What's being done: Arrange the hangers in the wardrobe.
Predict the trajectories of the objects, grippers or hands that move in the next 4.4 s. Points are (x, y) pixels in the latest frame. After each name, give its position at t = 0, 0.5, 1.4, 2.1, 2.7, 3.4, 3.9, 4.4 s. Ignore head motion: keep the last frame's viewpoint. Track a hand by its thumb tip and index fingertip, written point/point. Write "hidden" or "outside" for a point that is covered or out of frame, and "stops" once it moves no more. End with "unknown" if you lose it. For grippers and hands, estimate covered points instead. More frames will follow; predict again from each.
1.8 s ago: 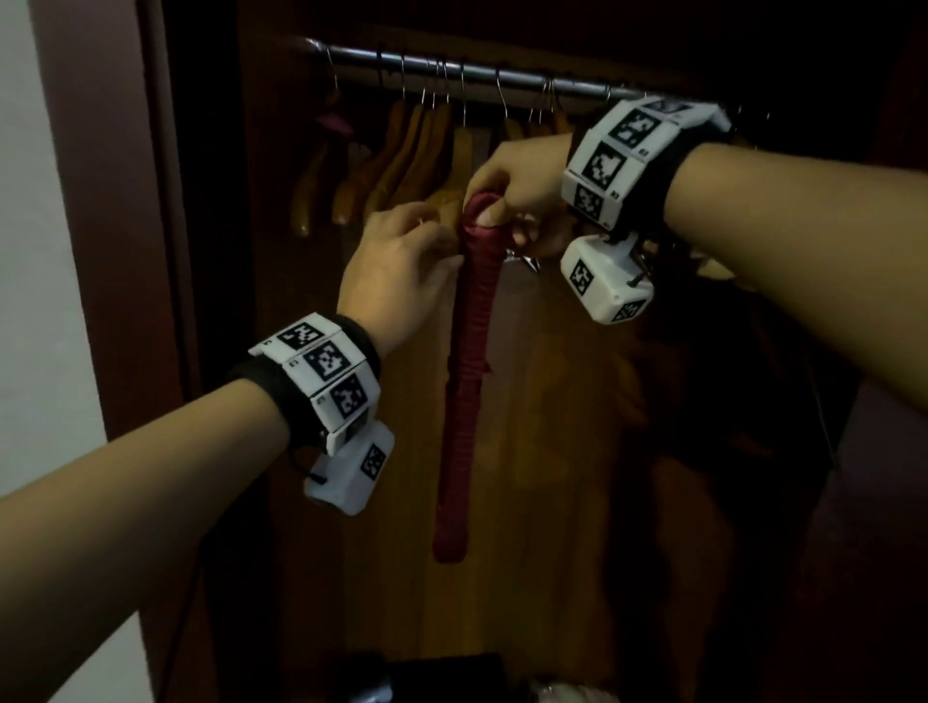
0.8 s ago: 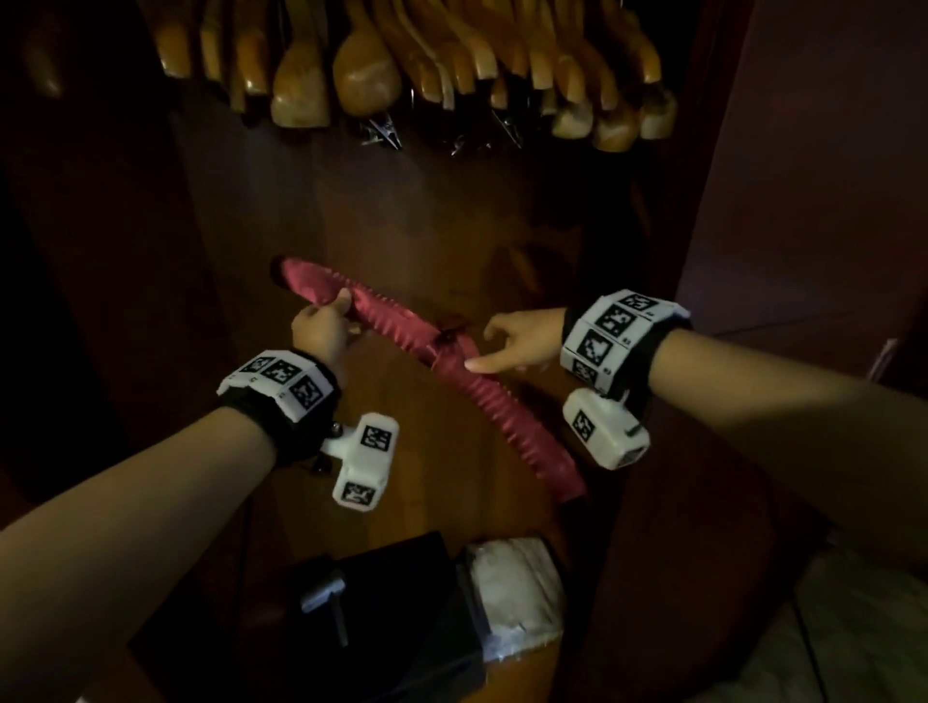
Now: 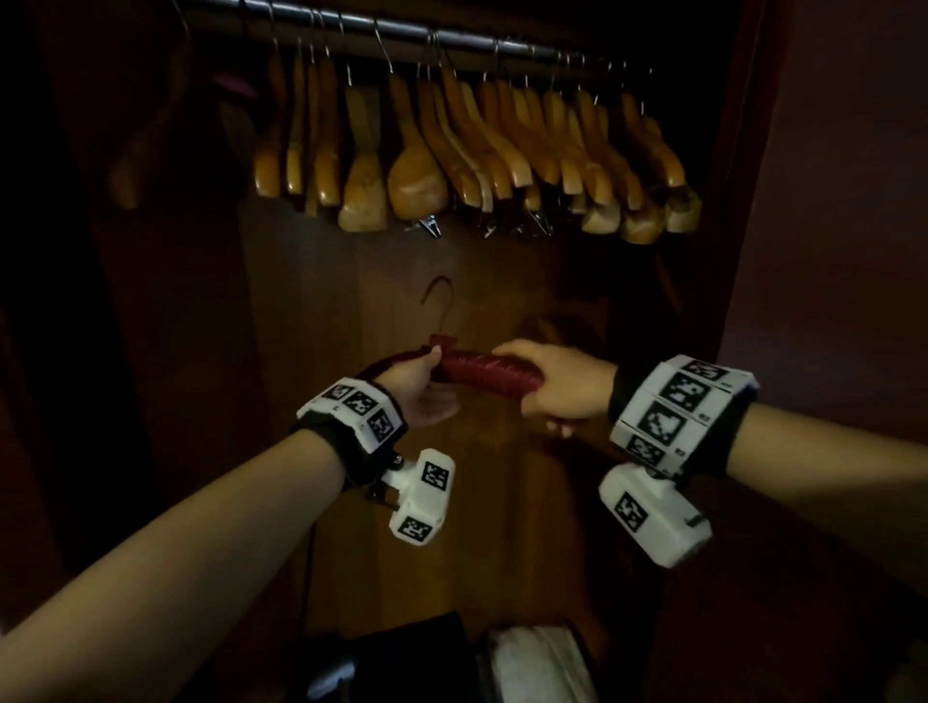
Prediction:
red padded satin hanger: (452, 365) (394, 335) (395, 268) (357, 99) (370, 109) (366, 67) (378, 95) (391, 121)
left hand: (444, 346)/(449, 377) (373, 210)/(367, 167) (327, 243)/(331, 219) (293, 228)/(304, 222) (293, 228)/(306, 226) (296, 226)/(307, 224) (294, 240)/(302, 236) (333, 241)/(315, 225)
right hand: (520, 408)/(488, 349) (449, 314)/(424, 294) (416, 203)/(421, 203) (378, 75)/(382, 68) (381, 79)/(385, 68) (388, 80)/(391, 56) (363, 123)/(368, 61) (394, 125)/(405, 114)

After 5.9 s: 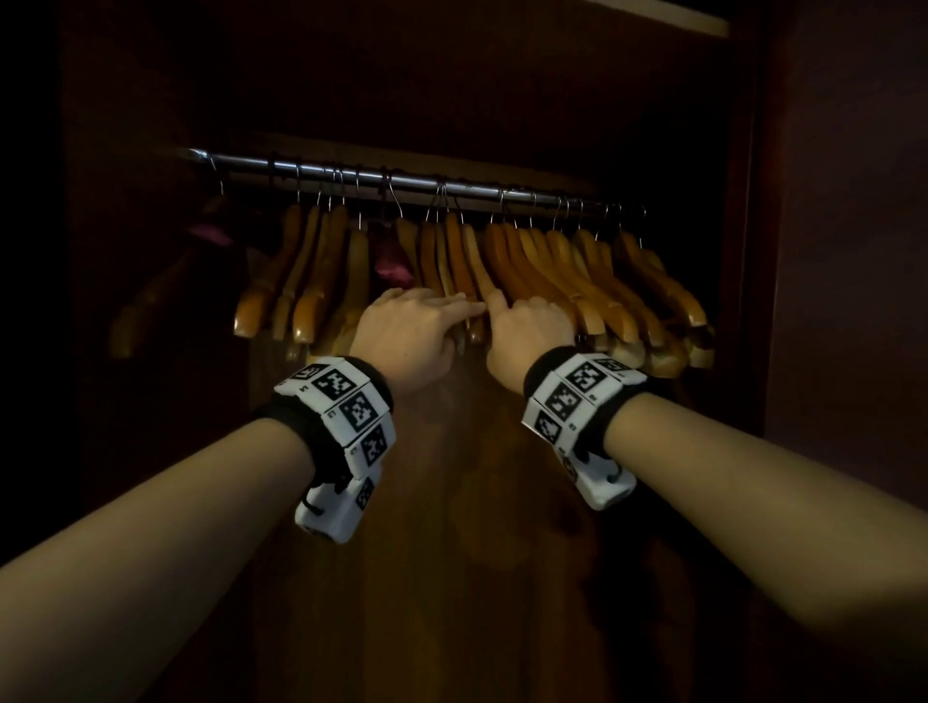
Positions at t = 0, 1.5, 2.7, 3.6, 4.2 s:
light wooden hanger with trouser bar: (474, 264) (525, 565) (524, 488) (513, 391) (482, 306)
left hand: (451, 327)/(484, 292) (567, 502)/(547, 481) (370, 512)/(383, 514) (497, 340)/(508, 305) (418, 337)/(432, 319)
right hand: (490, 338)/(493, 288) (544, 424)/(559, 420) (568, 644)/(568, 612) (566, 471)/(578, 455) (521, 381)/(527, 393)

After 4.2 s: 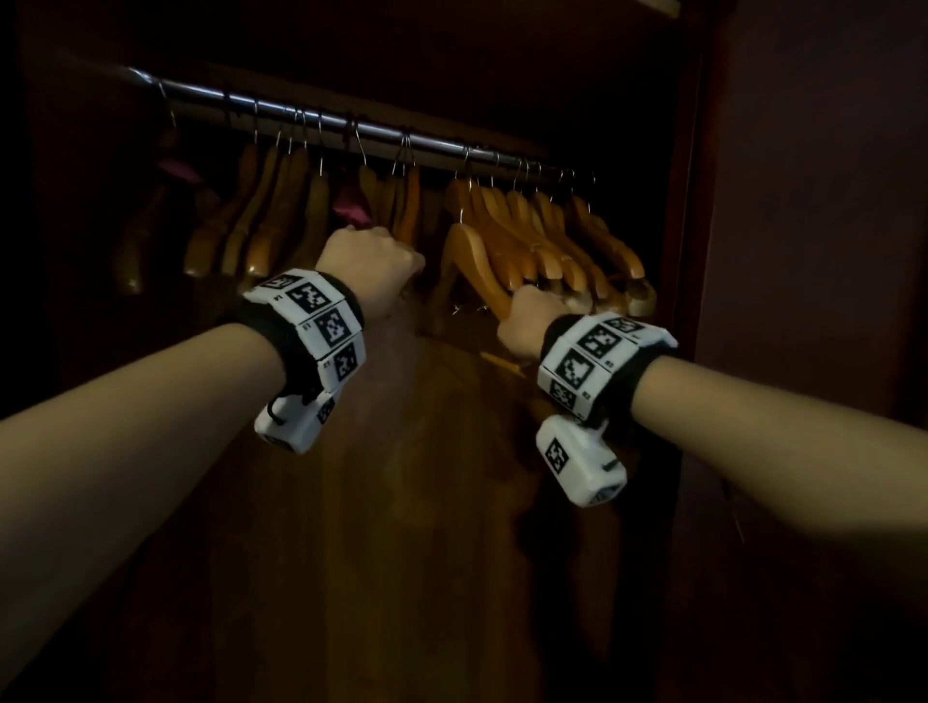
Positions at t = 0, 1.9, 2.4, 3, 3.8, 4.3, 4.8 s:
light wooden hanger with trouser bar: (467, 254) (435, 199) (442, 214) (453, 218) stops
wooden hanger with metal clips: hidden hidden hidden hidden (527, 222) (520, 222) (516, 205)
left hand: (404, 282)/(415, 266) (387, 267)/(408, 260) (430, 301)/(437, 250) (481, 281)/(444, 261) (516, 268)/(509, 255) (506, 268)/(497, 260) (477, 271)/(476, 257)
right hand: (505, 322)/(509, 334) (432, 216)/(440, 202) (448, 269)/(452, 244) (543, 261)/(550, 240) (530, 293)/(524, 243) (508, 291)/(511, 236) (521, 247)/(517, 214)

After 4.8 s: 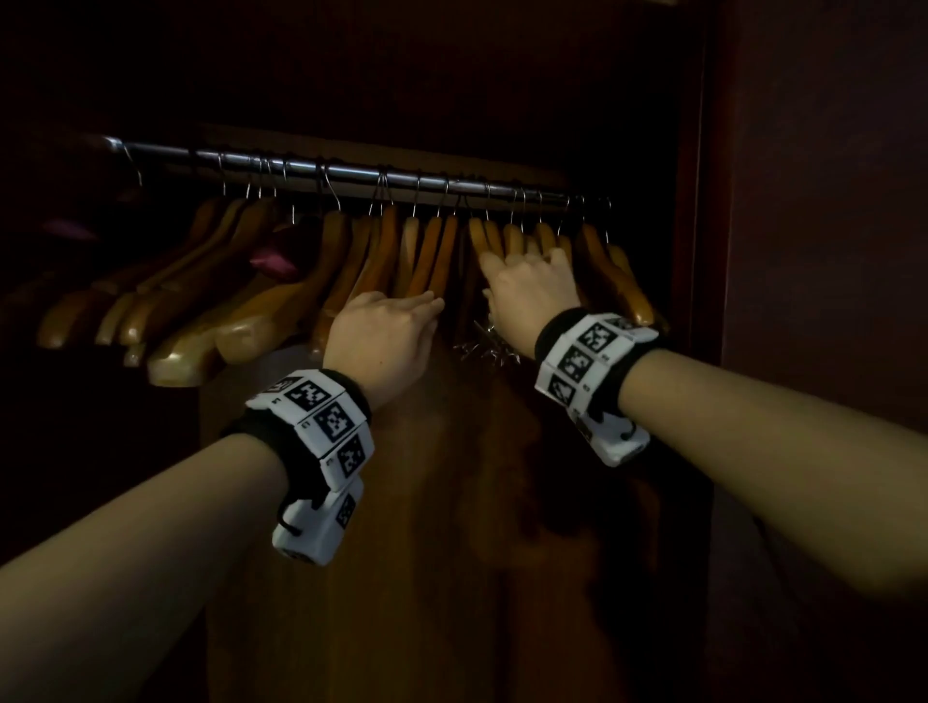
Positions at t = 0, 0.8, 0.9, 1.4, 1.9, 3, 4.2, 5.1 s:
wooden hanger with metal clips: (480, 244) (437, 465) (441, 485) (467, 629) (485, 671) outside (381, 546) (463, 445)
left hand: (429, 322)/(434, 305) (459, 363)/(457, 323) (460, 407)/(454, 354) (466, 522)/(489, 532) (374, 515)/(380, 559) (180, 576)/(195, 632) (178, 554)/(123, 558) (426, 447)/(459, 476)
right hand: (486, 291)/(483, 254) (464, 351)/(460, 318) (464, 364)/(464, 332) (460, 473)/(473, 446) (432, 479)/(487, 498) outside (386, 574)/(425, 523) (496, 529)/(499, 519)

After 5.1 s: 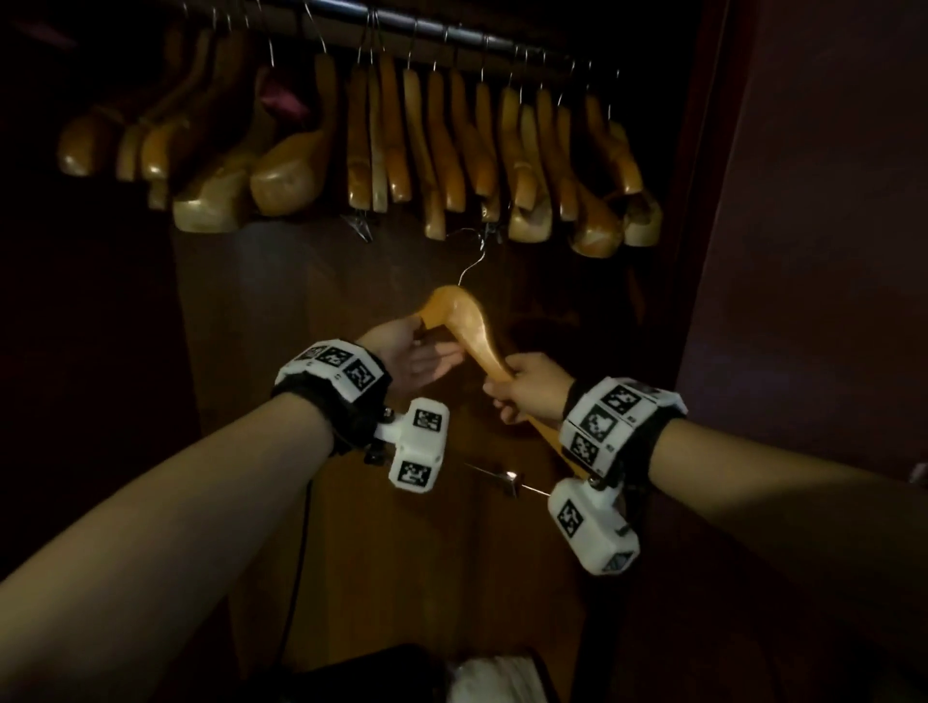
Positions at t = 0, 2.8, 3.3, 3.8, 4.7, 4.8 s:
wooden hanger with metal clips: (458, 313) hidden hidden (450, 108) (455, 135) (455, 135)

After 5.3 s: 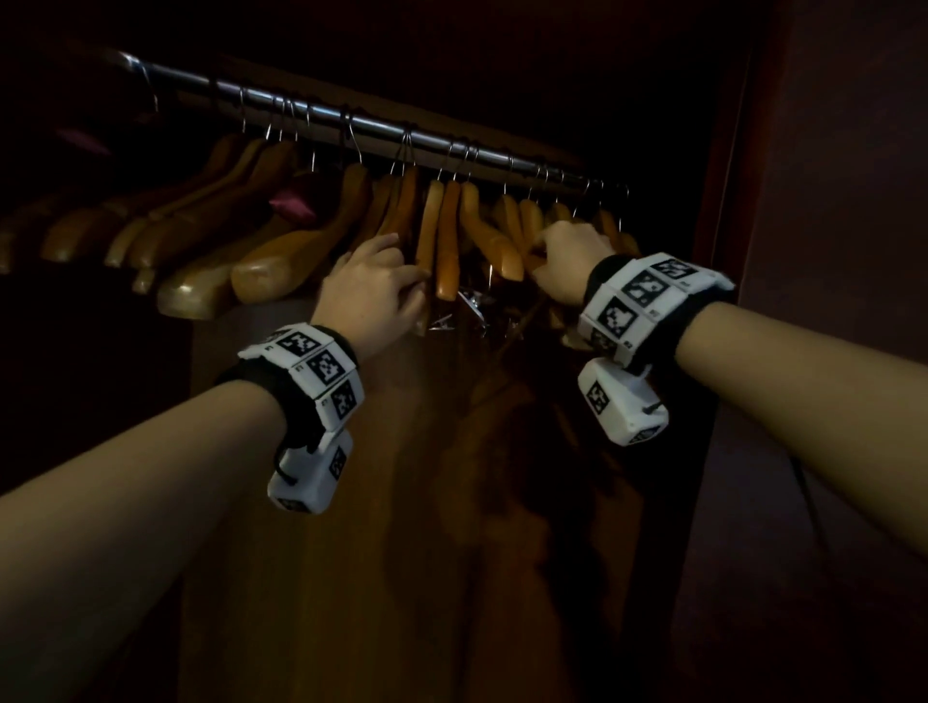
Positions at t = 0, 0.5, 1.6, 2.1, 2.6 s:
orange-brown wooden hanger with trouser bar: (513, 239) (510, 434) (440, 574) (393, 543) (447, 495)
left hand: (420, 283)/(422, 271) (539, 503)/(526, 452) (289, 516)/(322, 557) (427, 569)/(439, 598) (455, 488)/(451, 507)
right hand: (536, 267)/(536, 234) (576, 424)/(560, 399) (440, 689)/(431, 694) (446, 655)/(447, 631) (520, 584)/(516, 555)

